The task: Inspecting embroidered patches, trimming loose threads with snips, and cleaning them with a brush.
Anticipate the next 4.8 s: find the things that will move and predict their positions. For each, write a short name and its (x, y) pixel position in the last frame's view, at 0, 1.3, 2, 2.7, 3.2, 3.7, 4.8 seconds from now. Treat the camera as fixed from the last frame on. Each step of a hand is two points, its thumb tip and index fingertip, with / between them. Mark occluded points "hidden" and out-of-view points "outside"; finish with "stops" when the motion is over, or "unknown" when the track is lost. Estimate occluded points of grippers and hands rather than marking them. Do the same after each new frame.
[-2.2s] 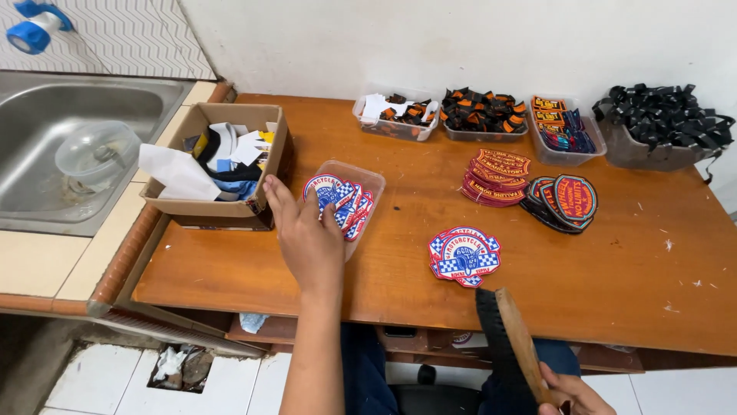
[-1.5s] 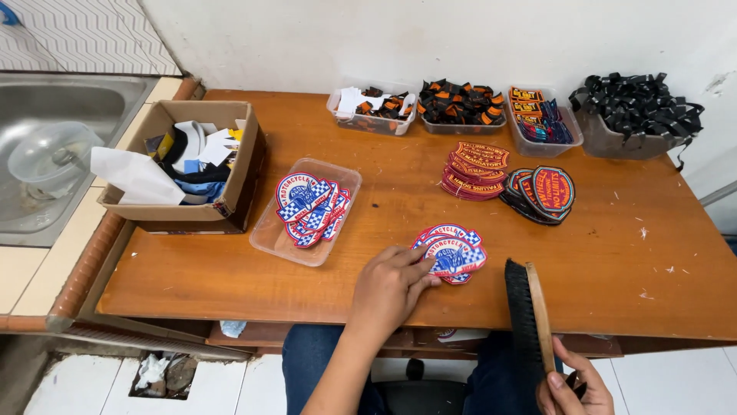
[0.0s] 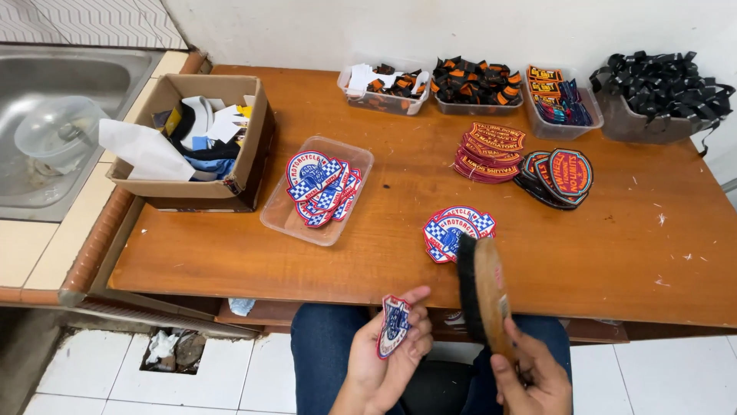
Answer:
wooden brush with black bristles: (484, 294) (556, 293) (578, 285) (578, 287) (575, 293) (484, 296) (533, 272)
blue checkered motorcycle patch: (394, 325) (342, 259) (334, 185) (341, 189) stops
blue checkered motorcycle patch: (451, 236) (451, 236) (451, 236) (451, 236) (450, 238) (454, 275) (394, 265)
left hand: (397, 314)/(426, 291) (332, 260)/(312, 221) (336, 204)/(325, 176) (324, 176)/(317, 158) (441, 241)/(429, 214) (442, 296)/(460, 280) (365, 275)/(368, 252)
right hand: (496, 357)/(510, 322) (546, 356)/(570, 325) (561, 341)/(585, 317) (563, 341)/(586, 317) (563, 350)/(588, 321) (488, 359)/(499, 329) (529, 326)/(545, 296)

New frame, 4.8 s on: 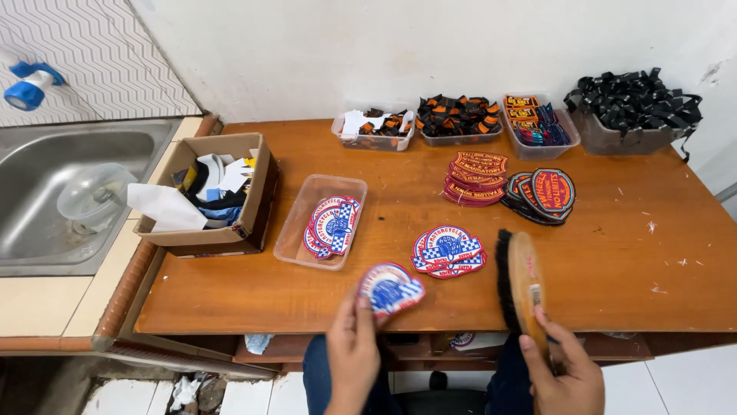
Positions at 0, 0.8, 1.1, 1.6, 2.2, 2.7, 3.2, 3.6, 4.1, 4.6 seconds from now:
wooden brush with black bristles: (522, 286) (548, 299) (549, 301) (523, 308) (497, 309) (437, 358) (530, 295) (539, 299) (507, 315) (464, 349)
blue checkered motorcycle patch: (390, 289) (333, 224) (333, 224) (333, 224) (333, 224) (333, 224) hidden hidden hidden hidden
blue checkered motorcycle patch: (447, 246) (447, 246) (448, 250) (462, 288) (451, 321) (453, 322) (334, 217) stops
blue checkered motorcycle patch: hidden hidden hidden (421, 242) (421, 242) (421, 242) (421, 242) (421, 242) (443, 285) (454, 311)
left hand: (362, 300)/(365, 279) (451, 259)/(417, 238) (437, 259)/(423, 238) (447, 302)/(445, 285) (442, 347)/(451, 319) (428, 361)/(436, 333) (345, 249)/(303, 220) (409, 254)/(390, 240) (416, 289)/(424, 272) (420, 331)/(427, 319)
right hand: (522, 339)/(536, 309) (550, 353)/(566, 325) (549, 356)/(566, 326) (526, 372)/(540, 345) (505, 376)/(510, 342) (485, 402)/(482, 367) (534, 352)/(550, 324) (541, 356)/(558, 330) (515, 381)/(523, 348) (483, 400)/(494, 385)

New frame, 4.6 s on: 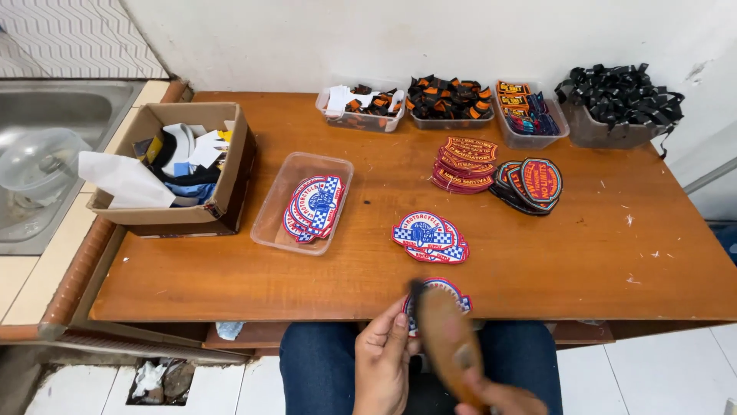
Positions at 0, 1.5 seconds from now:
wooden brush with black bristles: (444, 337) (510, 288)
blue checkered motorcycle patch: (438, 300) (309, 199)
left hand: (404, 321)/(410, 308) (404, 234)/(381, 214)
right hand: (462, 387)/(473, 372) (513, 344)/(529, 315)

